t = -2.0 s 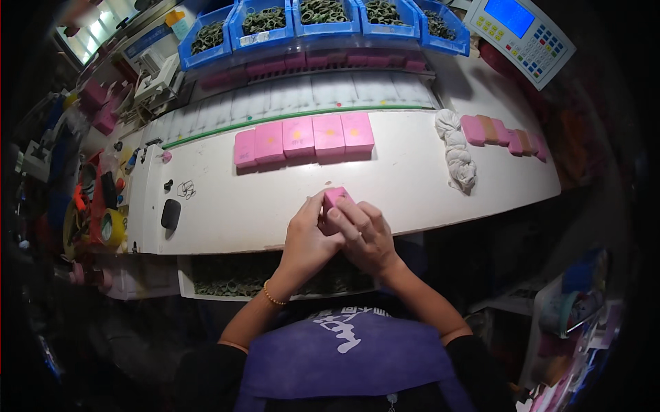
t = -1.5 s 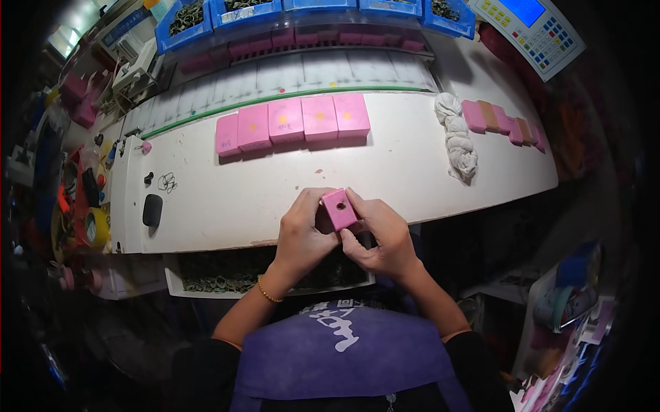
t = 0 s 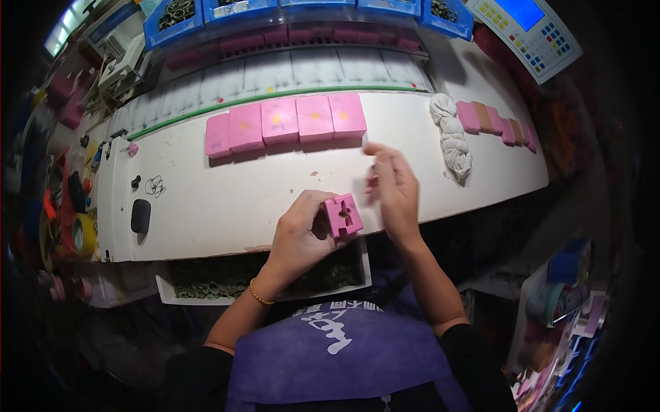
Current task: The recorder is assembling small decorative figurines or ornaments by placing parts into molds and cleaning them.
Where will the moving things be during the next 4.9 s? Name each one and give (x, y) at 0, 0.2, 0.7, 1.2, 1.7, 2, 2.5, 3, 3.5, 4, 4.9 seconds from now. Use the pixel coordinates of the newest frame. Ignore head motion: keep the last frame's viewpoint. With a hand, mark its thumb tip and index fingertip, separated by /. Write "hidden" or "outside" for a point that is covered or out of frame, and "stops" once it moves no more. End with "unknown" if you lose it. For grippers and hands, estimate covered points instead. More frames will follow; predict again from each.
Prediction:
pink rubber mold: (342, 216) (336, 214) (346, 215) (344, 214) (333, 216) (323, 221) (323, 224) (324, 203) (322, 207) (324, 210) (329, 214)
pink mold core with blue band: hidden hidden hidden hidden hidden (337, 218) (373, 197) (370, 143) stops
green wax ring: hidden hidden (340, 212) (336, 213) (333, 214) (333, 216) (373, 192) (371, 136) stops
knotted white cloth pouch: (451, 137) (451, 137) (451, 137) (451, 137) (451, 137) (451, 137) (451, 137) (451, 137) (451, 137) (441, 125) (400, 216)
left hand: (352, 233)/(337, 201) (350, 233)/(333, 202) (351, 232)/(331, 203) (351, 231)/(336, 202) (337, 229)/(322, 198) (319, 231)/(313, 201) (316, 226)/(313, 200) (319, 203)/(312, 176) (333, 243)/(303, 167) (334, 247)/(301, 167) (333, 251)/(310, 169)
right hand: (373, 165)/(358, 161) (383, 227)/(345, 213) (374, 190)/(359, 178) (359, 205)/(345, 178) (352, 221)/(340, 184) (336, 250)/(333, 194) (355, 230)/(349, 182) (345, 201)/(368, 152) (348, 271)/(341, 248) (442, 138)/(449, 116) (429, 241)/(417, 208)

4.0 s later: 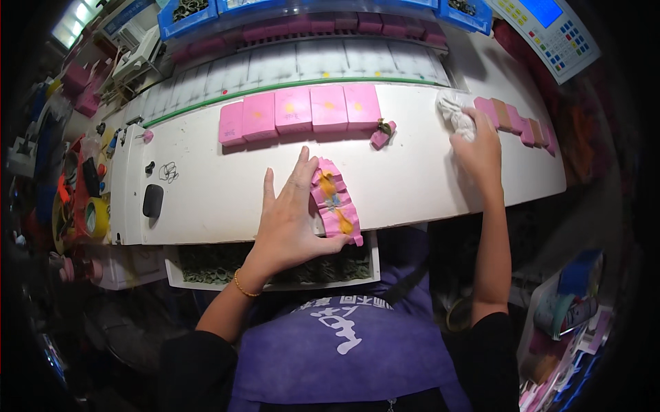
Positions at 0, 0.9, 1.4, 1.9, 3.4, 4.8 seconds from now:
pink rubber mold: (335, 202) (339, 206) (353, 221) (302, 159) stops
pink mold core with blue band: (383, 134) (383, 134) (387, 136) (381, 161) (416, 153) (376, 215)
green wax ring: (384, 128) (384, 128) (387, 132) (383, 155) (362, 183) (349, 190)
knotted white cloth pouch: (458, 121) (410, 212) (482, 166) stops
left hand: (343, 240)/(313, 158) (342, 243)/(322, 159) (354, 236)/(354, 194) (295, 149)/(300, 134) (363, 189)/(372, 208) (352, 226)/(358, 205)
right hand: (458, 134)/(466, 111) (440, 238)/(429, 203) (371, 154)/(397, 111) (364, 180)/(404, 126) (374, 192)/(376, 184) (381, 221)/(381, 185)

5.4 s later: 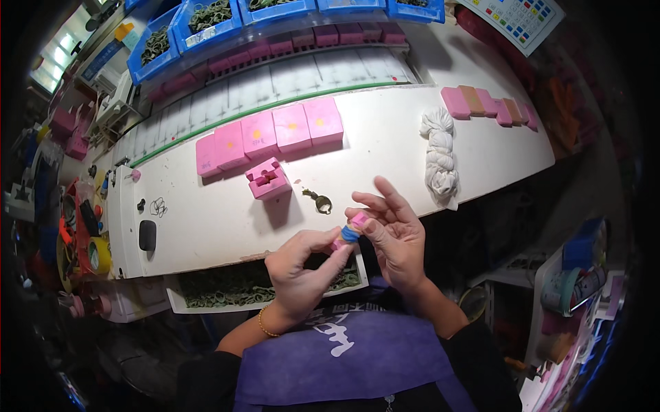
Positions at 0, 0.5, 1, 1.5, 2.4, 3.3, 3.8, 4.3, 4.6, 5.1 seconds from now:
pink rubber mold: (268, 180) (268, 180) (268, 180) (268, 180) (268, 180) (268, 180) (268, 180) (268, 180) (266, 192) (263, 210)
pink mold core with blue band: (351, 232) (354, 234) (350, 233) (358, 240) (333, 202) (337, 202) (330, 220) (328, 201) (232, 183) (263, 210)
knotted white cloth pouch: (439, 156) (439, 156) (439, 156) (439, 156) (428, 133) (412, 154) (421, 158) stops
left hand: (344, 248)/(339, 230) (342, 248)/(340, 228) (344, 248)/(339, 232) (348, 253)/(347, 236) (345, 217)/(326, 184) (350, 228)/(335, 172) (348, 230)/(340, 193) (268, 182)/(254, 155) (264, 198)/(264, 185) (251, 206)/(260, 193)
right hand: (370, 220)/(372, 183) (364, 223)/(355, 216) (363, 220)/(352, 220) (358, 219)/(366, 233) (424, 149)/(428, 123) (401, 192)/(406, 149) (341, 242)/(342, 197) (324, 226)/(332, 181) (235, 206)/(245, 165) (280, 228)/(274, 193)

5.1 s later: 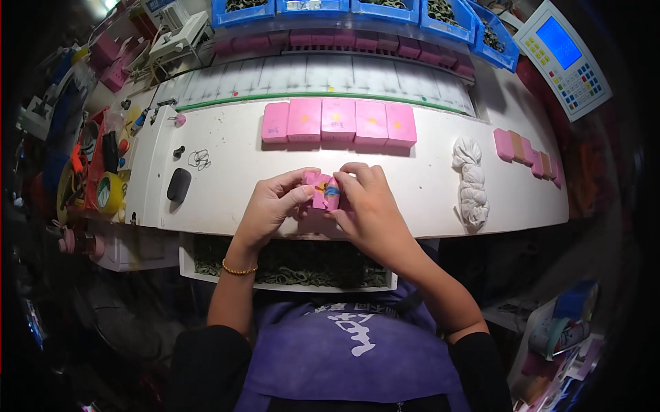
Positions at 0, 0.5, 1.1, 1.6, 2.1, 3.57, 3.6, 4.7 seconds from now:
pink rubber mold: (319, 192) (330, 207) (345, 242) (280, 126) (319, 60) (271, 64) stops
pink mold core with blue band: (332, 192) (333, 209) hidden hidden hidden hidden hidden hidden
green wax ring: (375, 194) (375, 194) (375, 194) (379, 194) (402, 202) (411, 212) (411, 211) (386, 224)
left hand: (310, 184)/(318, 175) (326, 240)/(333, 208) (336, 268)/(351, 228) (294, 135)/(267, 122) (330, 64)/(299, 53) (368, 232)/(373, 227) (362, 242)/(368, 236) (378, 235)/(385, 211)
right hand: (334, 214)/(338, 178) (323, 239)/(330, 176) (371, 254)/(373, 210) (375, 207)/(387, 191) (395, 210)/(396, 196) (414, 216)/(407, 199) (415, 214)/(407, 199) (392, 238)/(400, 215)

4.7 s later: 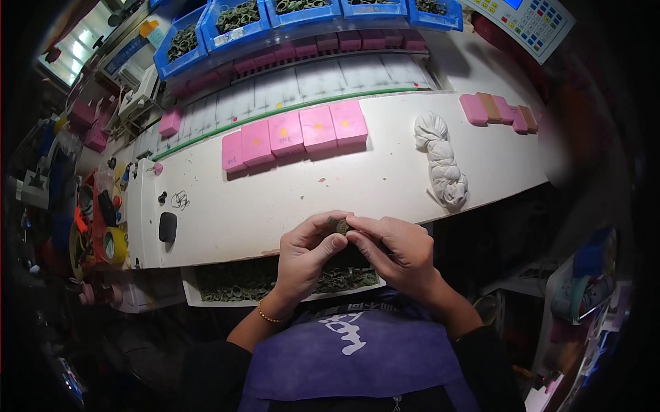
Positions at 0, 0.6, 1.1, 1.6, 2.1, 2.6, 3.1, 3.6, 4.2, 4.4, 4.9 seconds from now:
pink rubber mold: (349, 123) (349, 123) (349, 123) (349, 123) (349, 123) (349, 123) (348, 130) (354, 181) (364, 205) stops
green wax ring: (341, 227) (345, 228) (345, 226) (346, 228) (320, 215) (331, 90) hidden hidden hidden hidden hidden
left hand: (340, 238)/(345, 213) (347, 242)/(349, 216) (346, 240)/(348, 213) (347, 240)/(348, 212) (312, 217)/(320, 200) (335, 93)/(332, 82) (357, 146)/(350, 96) (359, 220)/(356, 164) (367, 223)/(357, 189) (367, 222)/(357, 187) (368, 229)/(360, 190)
right hand: (354, 238)/(352, 215) (356, 234)/(352, 216) (359, 233)/(353, 218) (362, 232)/(355, 217) (394, 192)/(388, 178) (403, 175)/(399, 170) (402, 177)/(397, 171) (363, 209)/(372, 170) (367, 227)/(372, 179) (373, 225)/(380, 178) (386, 206)/(361, 184)

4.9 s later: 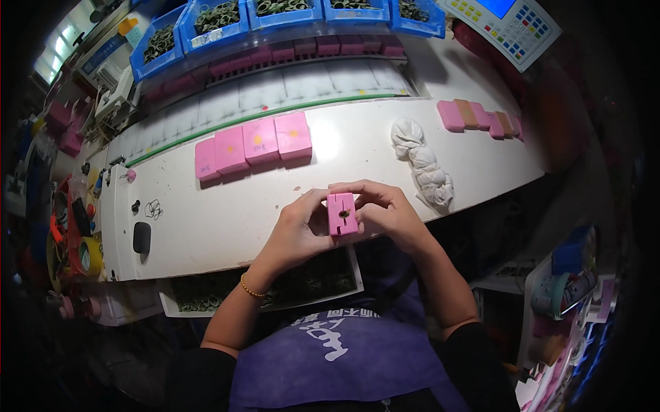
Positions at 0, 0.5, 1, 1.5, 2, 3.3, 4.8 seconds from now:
pink rubber mold: (341, 214) (340, 217) (342, 218) (343, 215) (340, 214) (326, 209) (335, 204)
green wax ring: hidden hidden hidden (346, 215) (344, 214) (328, 206) (337, 201)
left hand: (344, 237)/(335, 198) (352, 237)/(340, 199) (349, 233)/(338, 205) (350, 230)/(338, 203) (348, 230)/(335, 202) (324, 220)/(316, 184) (337, 215)/(328, 180)
right hand: (361, 214)/(335, 192) (349, 213)/(333, 200) (338, 233)/(340, 184) (354, 222)/(364, 182) (362, 216)/(374, 178) (339, 227)/(340, 197) (342, 217)/(345, 209)

